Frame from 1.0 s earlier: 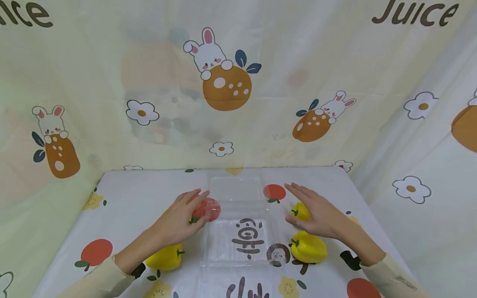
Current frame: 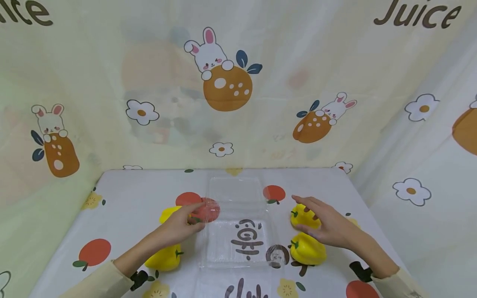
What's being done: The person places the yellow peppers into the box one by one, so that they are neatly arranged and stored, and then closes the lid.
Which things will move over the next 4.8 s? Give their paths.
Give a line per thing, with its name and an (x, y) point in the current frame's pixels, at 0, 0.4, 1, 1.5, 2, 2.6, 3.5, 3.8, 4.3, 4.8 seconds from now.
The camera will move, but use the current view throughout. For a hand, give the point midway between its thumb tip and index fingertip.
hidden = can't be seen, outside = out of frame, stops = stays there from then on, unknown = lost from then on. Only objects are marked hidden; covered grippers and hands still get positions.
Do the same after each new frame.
yellow bell pepper: (308, 249) (308, 249) (308, 249) (308, 249) (308, 249) (308, 249) (307, 248) (308, 245) (309, 242) (306, 237)
right hand: (299, 211) (305, 220) (311, 231) (313, 241) (313, 241) (312, 241) (311, 240) (312, 238) (313, 235) (309, 230)

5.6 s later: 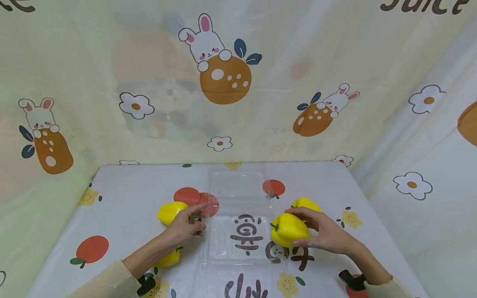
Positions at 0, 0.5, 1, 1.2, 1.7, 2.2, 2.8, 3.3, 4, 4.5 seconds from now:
yellow bell pepper: (290, 230) (280, 232) (273, 233) (270, 234) (263, 237) (260, 241) stops
right hand: (294, 223) (285, 225) (277, 227) (274, 227) (267, 231) (265, 233) stops

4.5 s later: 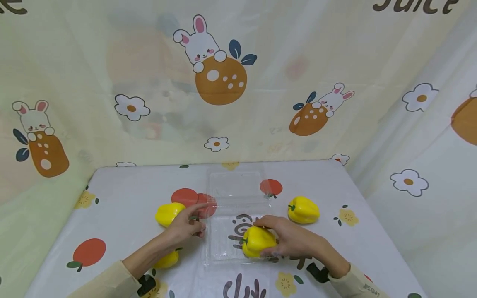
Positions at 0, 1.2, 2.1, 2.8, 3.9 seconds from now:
right hand: (262, 237) (279, 219) (295, 204) (303, 201) (307, 204)

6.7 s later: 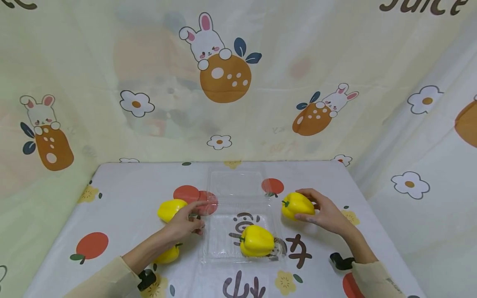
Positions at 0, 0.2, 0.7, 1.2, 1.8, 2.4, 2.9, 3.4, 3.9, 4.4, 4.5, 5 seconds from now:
yellow bell pepper: (298, 207) (298, 207) (293, 206) (287, 206) (279, 205) (273, 206) (269, 207) (264, 209) (261, 210) stops
right hand: (301, 202) (301, 202) (296, 202) (290, 201) (282, 201) (276, 202) (271, 204) (267, 205) (264, 208) stops

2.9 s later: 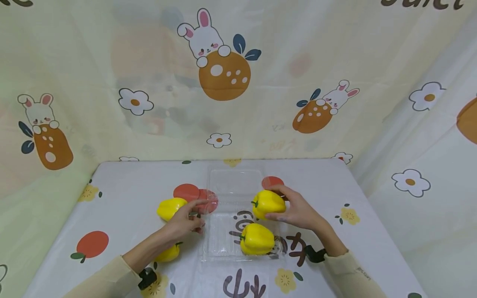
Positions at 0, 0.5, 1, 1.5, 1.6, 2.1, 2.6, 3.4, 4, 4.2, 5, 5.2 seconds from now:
yellow bell pepper: (269, 205) (264, 207) (262, 209) (261, 209) (260, 209) stops
right hand: (272, 202) (267, 204) (264, 206) (263, 206) (262, 207) (261, 207) (261, 207) (260, 208) (260, 209) (260, 209) (260, 206) (260, 204)

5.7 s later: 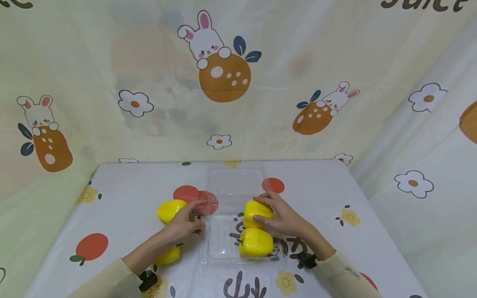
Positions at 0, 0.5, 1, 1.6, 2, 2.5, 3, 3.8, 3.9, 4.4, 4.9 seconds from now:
left hand: (215, 210) (215, 210) (215, 210) (216, 210) (215, 210) (215, 210) (214, 209) (214, 209) (213, 209) (209, 205) (202, 213)
right hand: (260, 207) (260, 209) (260, 212) (261, 212) (266, 209) (280, 210) stops

